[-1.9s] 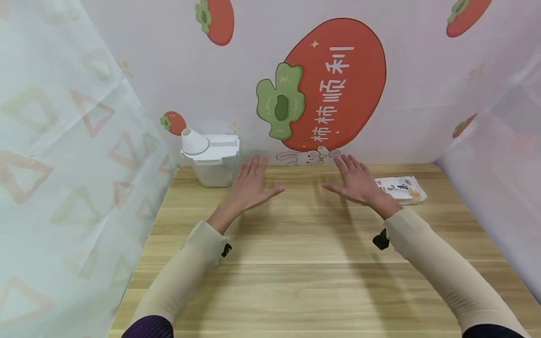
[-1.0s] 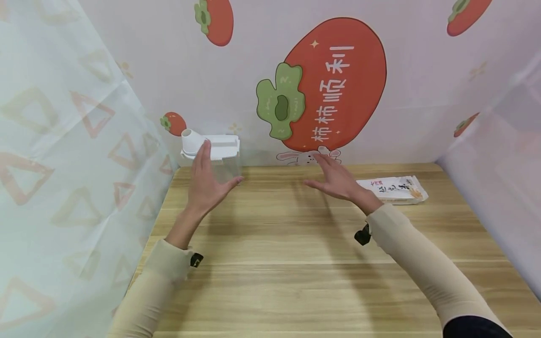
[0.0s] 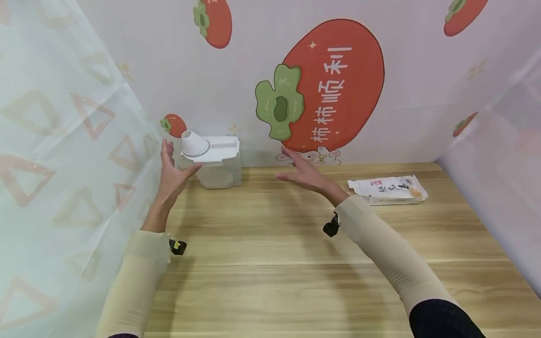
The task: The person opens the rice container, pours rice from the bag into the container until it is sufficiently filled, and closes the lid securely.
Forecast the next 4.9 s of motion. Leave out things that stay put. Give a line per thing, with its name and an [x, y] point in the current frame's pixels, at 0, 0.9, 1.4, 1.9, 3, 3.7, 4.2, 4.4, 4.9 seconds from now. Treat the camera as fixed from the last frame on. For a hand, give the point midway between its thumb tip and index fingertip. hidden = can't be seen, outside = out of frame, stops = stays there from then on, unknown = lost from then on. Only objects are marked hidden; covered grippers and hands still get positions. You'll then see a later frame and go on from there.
translucent rice container with white spouted lid: [214, 161] [214, 161] [214, 161] [215, 160] [215, 160] [219, 160] [228, 160] [234, 161] [251, 163]
left hand: [180, 151] [182, 151] [183, 148] [189, 147] [195, 151] [200, 150] [208, 150] [213, 151] [233, 154]
right hand: [278, 159] [250, 156] [237, 152] [233, 147] [225, 149] [231, 148] [242, 147] [247, 148] [266, 150]

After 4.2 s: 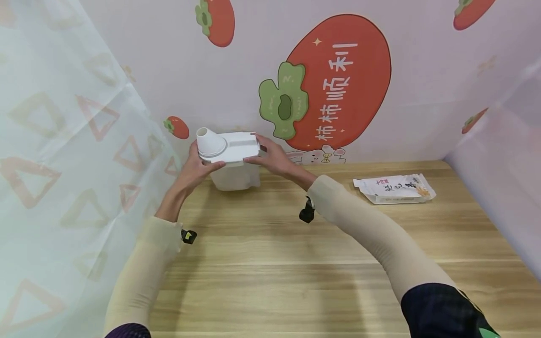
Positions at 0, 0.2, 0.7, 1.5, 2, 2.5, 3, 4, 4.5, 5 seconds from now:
translucent rice container with white spouted lid: [232, 160] [238, 161] [255, 163] [283, 169] [294, 174] [295, 178] [294, 183] stops
left hand: [212, 150] [217, 151] [237, 153] [264, 158] [276, 164] [278, 168] [278, 174] stops
right hand: [245, 146] [251, 148] [270, 150] [301, 158] [315, 163] [315, 167] [314, 172] [318, 171] [324, 173] [324, 174]

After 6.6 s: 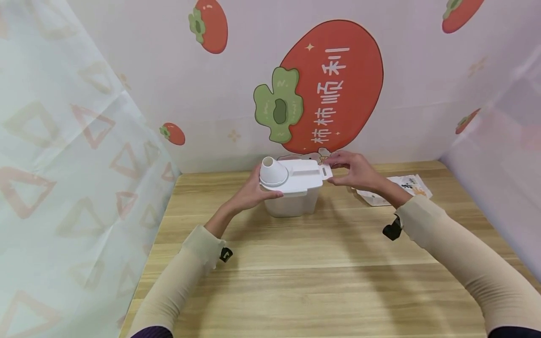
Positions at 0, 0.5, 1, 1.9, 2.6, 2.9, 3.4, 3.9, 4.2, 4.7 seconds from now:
left hand: [276, 178] [277, 178] [275, 177] [271, 175] [271, 168] [272, 167] [271, 165] [281, 171] [281, 170] [280, 166]
right hand: [326, 173] [326, 172] [318, 164] [306, 166] [310, 170] [311, 174] [312, 172] [309, 179] [308, 180] [304, 183]

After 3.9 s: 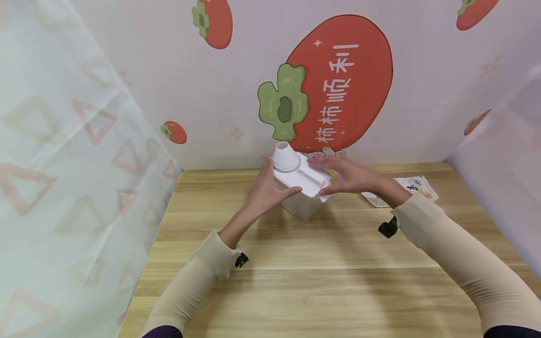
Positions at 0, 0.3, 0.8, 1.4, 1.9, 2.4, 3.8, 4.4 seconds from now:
right hand: [315, 180] [314, 181] [309, 184] [303, 188] [307, 186] [311, 185] [317, 176] [315, 175]

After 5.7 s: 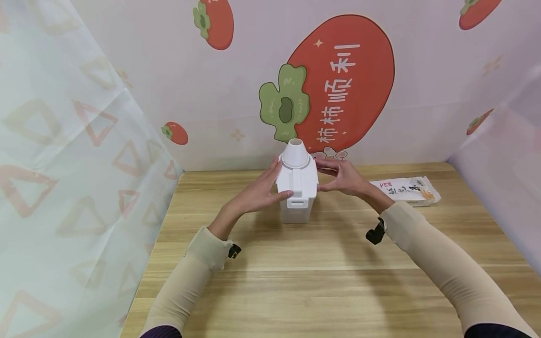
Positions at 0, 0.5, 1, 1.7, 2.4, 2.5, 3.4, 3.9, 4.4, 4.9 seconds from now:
right hand: [315, 174] [315, 174] [318, 174] [319, 171] [319, 171] [318, 169] [304, 159] [308, 158] [318, 160] [318, 156]

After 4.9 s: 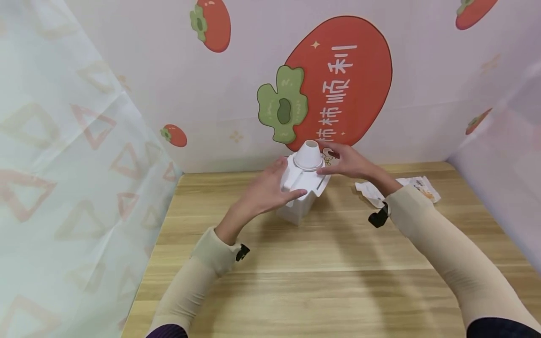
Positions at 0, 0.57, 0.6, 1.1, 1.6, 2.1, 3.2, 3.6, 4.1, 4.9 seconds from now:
left hand: [298, 175] [298, 181] [298, 181] [295, 179] [292, 178] [290, 182] [286, 175] [287, 173] [293, 176] [294, 176]
right hand: [316, 156] [313, 162] [313, 162] [318, 165] [324, 165] [321, 168] [324, 175] [326, 175] stops

